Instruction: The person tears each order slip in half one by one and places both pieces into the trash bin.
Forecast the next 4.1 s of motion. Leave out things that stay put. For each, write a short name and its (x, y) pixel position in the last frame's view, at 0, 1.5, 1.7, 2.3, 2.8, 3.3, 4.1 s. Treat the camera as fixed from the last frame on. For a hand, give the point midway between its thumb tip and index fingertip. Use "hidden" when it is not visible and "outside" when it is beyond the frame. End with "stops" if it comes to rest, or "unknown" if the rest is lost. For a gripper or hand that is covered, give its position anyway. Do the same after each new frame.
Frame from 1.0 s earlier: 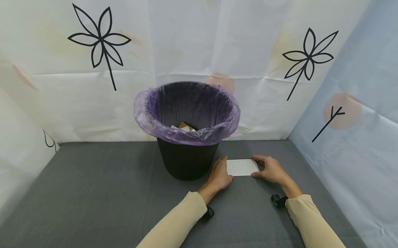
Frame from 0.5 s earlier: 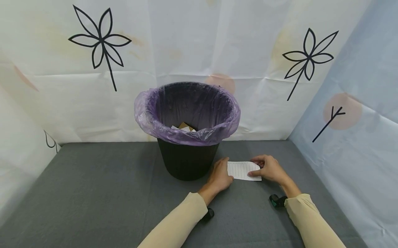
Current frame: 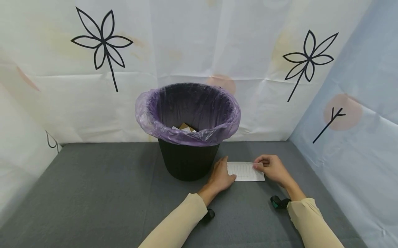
white lined paper slip: (246, 172) (210, 179) (201, 180) (196, 179) (196, 180) (192, 185) (194, 190)
left hand: (231, 166) (199, 172) (190, 173) (183, 173) (183, 173) (186, 176) (193, 179)
right hand: (253, 166) (224, 170) (216, 171) (211, 170) (210, 171) (205, 176) (197, 180)

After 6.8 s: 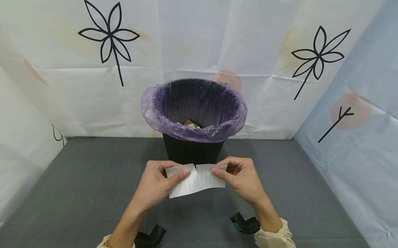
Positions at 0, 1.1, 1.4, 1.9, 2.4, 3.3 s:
white lined paper slip: (196, 179) (178, 175) (176, 174) (163, 158) (148, 124) (164, 73)
white lined paper slip half: hidden (220, 167) (224, 166) (236, 153) (241, 134) (237, 75)
left hand: (189, 173) (180, 167) (178, 165) (165, 148) (154, 115) (172, 65)
right hand: (212, 172) (224, 163) (228, 161) (241, 148) (245, 128) (239, 66)

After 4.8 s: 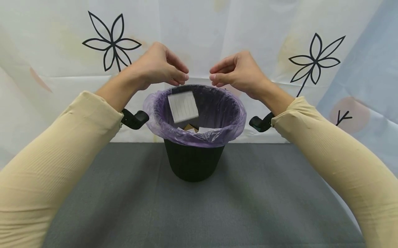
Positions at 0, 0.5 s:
right hand: (210, 75) (221, 85)

